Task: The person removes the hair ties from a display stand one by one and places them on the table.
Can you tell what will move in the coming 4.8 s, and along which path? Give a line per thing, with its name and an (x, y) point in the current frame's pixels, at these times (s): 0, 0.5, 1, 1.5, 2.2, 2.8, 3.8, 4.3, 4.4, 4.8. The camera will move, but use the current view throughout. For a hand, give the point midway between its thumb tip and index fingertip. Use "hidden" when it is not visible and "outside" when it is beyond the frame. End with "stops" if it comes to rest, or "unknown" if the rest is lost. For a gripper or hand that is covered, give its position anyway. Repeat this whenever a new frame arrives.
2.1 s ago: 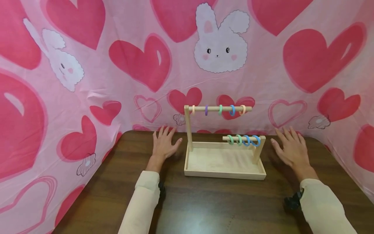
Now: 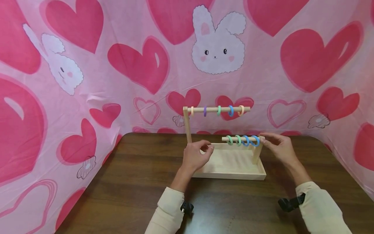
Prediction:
green hair tie: (230, 140) (230, 140) (230, 140) (230, 140) (230, 141) (231, 140) (227, 140) (223, 140) (222, 140) (220, 139)
left hand: (212, 146) (222, 149) (229, 147) (234, 147) (235, 145) (234, 144) (230, 144) (226, 145) (225, 144) (221, 144)

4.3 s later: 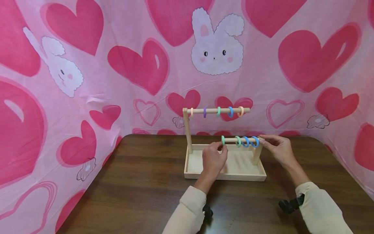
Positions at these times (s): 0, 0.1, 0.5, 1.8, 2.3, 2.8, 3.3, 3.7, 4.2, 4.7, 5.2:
green hair tie: (223, 140) (222, 140) (220, 140) (203, 138) (195, 139) (186, 140) (180, 142) (180, 146) (183, 152) (187, 159) (190, 168)
left hand: (226, 145) (225, 145) (221, 145) (204, 142) (196, 143) (187, 143) (181, 146) (180, 149) (182, 156) (186, 164) (188, 173)

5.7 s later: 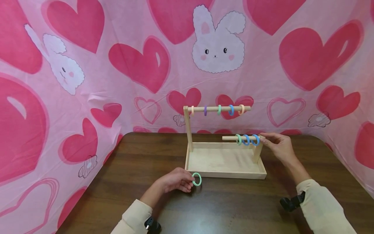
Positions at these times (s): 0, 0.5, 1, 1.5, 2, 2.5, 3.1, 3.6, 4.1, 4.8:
green hair tie: (196, 179) (201, 189) stops
left hand: (194, 183) (199, 194) (201, 196) (200, 195) (197, 190) (201, 183) (215, 169) (223, 158) (231, 151) (239, 147)

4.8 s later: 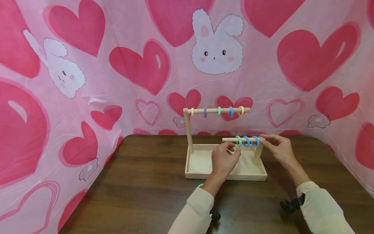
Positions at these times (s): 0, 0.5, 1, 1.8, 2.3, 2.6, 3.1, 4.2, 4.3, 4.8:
green hair tie: (238, 141) (238, 141) (239, 140) (238, 140) (234, 139) (232, 140) (227, 139) (219, 138) (218, 138) (217, 141)
left hand: (239, 148) (242, 148) (243, 146) (239, 145) (237, 145) (234, 145) (229, 145) (218, 142) stops

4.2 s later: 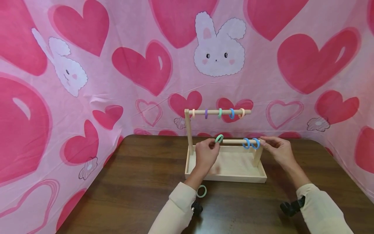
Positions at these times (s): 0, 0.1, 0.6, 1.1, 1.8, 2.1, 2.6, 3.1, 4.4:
green hair tie: (219, 139) (219, 139) (217, 142) (216, 147) (219, 153) (220, 158) (223, 167) (228, 178) (230, 190)
left hand: (219, 143) (219, 143) (217, 145) (217, 150) (220, 158) (220, 162) (223, 172) (228, 182) (230, 195)

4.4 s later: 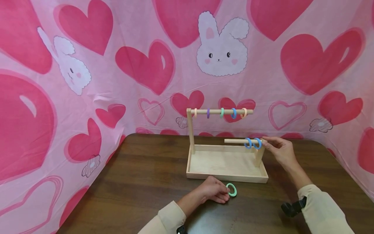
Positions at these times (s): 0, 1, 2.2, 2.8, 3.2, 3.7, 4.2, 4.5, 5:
left hand: (232, 195) (232, 197) (233, 179) (239, 166) (241, 160) (244, 155) (249, 151) (250, 150) (253, 148)

